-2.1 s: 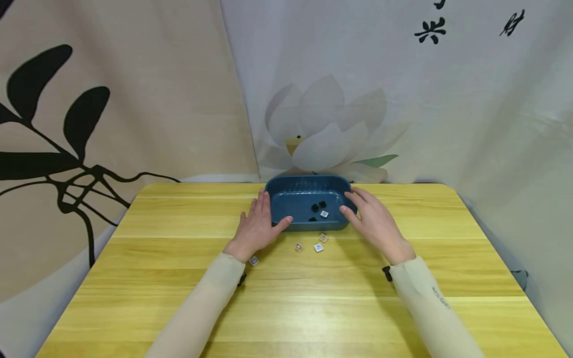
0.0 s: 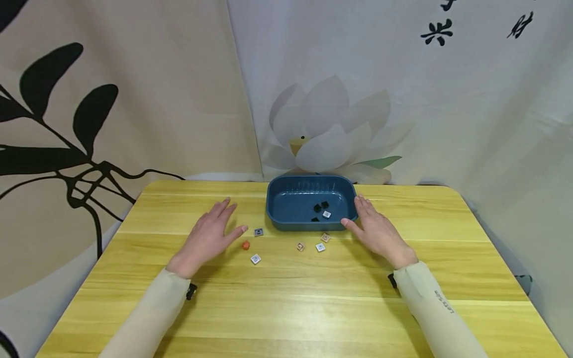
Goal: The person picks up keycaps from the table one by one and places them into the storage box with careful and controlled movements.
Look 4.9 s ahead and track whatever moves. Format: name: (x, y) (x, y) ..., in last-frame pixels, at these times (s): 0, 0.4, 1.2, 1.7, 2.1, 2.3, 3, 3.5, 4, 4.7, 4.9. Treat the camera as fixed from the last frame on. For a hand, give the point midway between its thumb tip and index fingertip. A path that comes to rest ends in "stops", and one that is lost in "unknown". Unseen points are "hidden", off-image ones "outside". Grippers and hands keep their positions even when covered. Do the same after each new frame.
red keycap: (246, 245) (246, 245) (244, 247) (247, 238) (258, 227) (268, 219) (294, 205) (300, 203) (303, 202) (303, 208) (303, 209)
left hand: (236, 216) (244, 230) (243, 251) (246, 242) (259, 230) (267, 222) (291, 210) (297, 206) stops

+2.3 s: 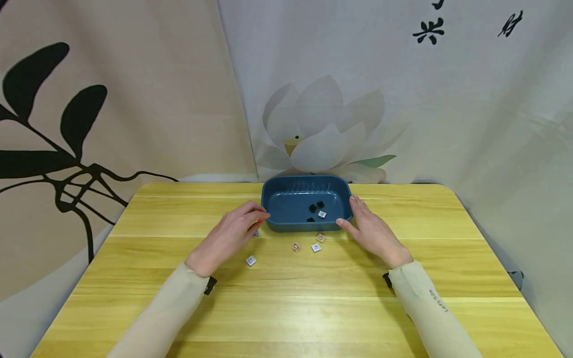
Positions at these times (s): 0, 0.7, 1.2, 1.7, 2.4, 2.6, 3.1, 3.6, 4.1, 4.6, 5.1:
red keycap: (262, 220) (288, 205) (295, 204) (298, 202) (298, 208) stops
left hand: (261, 223) (286, 211) (292, 207) (295, 205) (294, 209) (295, 209) (296, 196) (276, 193) (261, 200) (252, 213) (255, 228)

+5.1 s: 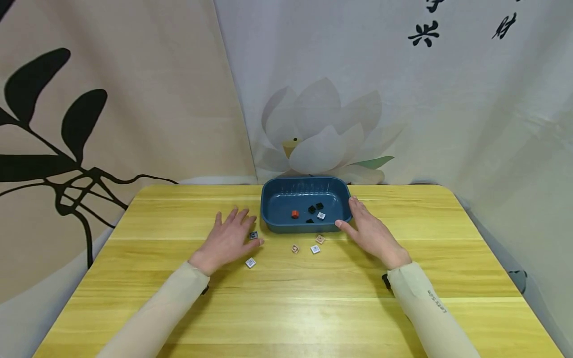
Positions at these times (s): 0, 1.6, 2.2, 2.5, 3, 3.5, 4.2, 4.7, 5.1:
dark gray keycap: (253, 235) (254, 232) (266, 222) (271, 216) (280, 208) (286, 204) (288, 206) (284, 216) (284, 216)
left hand: (254, 229) (252, 234) (266, 224) (271, 219) (280, 209) (284, 206) (285, 209) (285, 208) (288, 202)

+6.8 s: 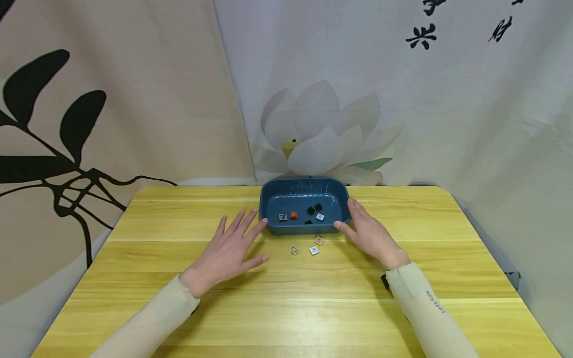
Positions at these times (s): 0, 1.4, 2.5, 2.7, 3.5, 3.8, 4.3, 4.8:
white keycap: hidden hidden hidden hidden (268, 240) (274, 232) (283, 216) (287, 206)
left hand: (261, 238) (251, 265) (249, 262) (251, 260) (266, 243) (274, 232) (281, 218) (285, 206)

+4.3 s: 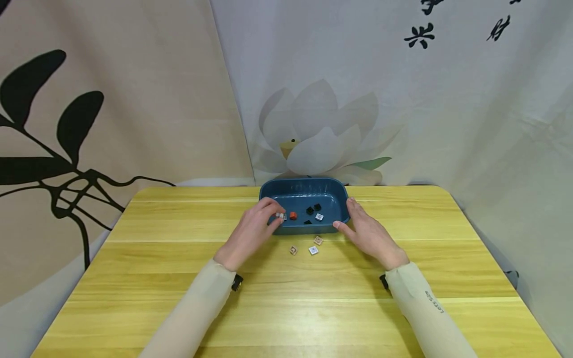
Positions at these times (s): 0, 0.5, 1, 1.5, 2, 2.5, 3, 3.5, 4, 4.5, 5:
white keycap: (282, 216) (286, 206) (289, 203) (289, 204) stops
left hand: (280, 218) (284, 206) (286, 203) (286, 204) (286, 204) (288, 202) (294, 204) (296, 213) (298, 229) (299, 247) (301, 256)

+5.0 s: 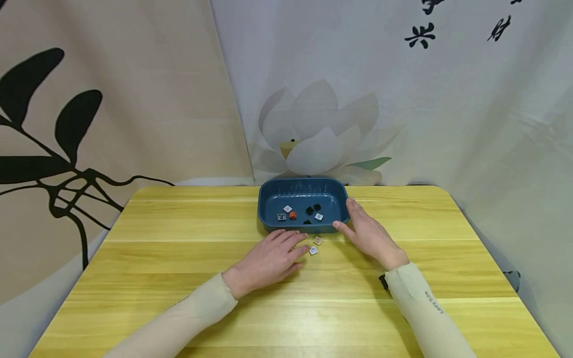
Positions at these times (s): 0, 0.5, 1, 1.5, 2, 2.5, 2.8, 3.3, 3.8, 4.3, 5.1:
left hand: (300, 256) (297, 255) (290, 263) (282, 260) (281, 261) (282, 260) (282, 258) (284, 249) (280, 233) (284, 218) (282, 204)

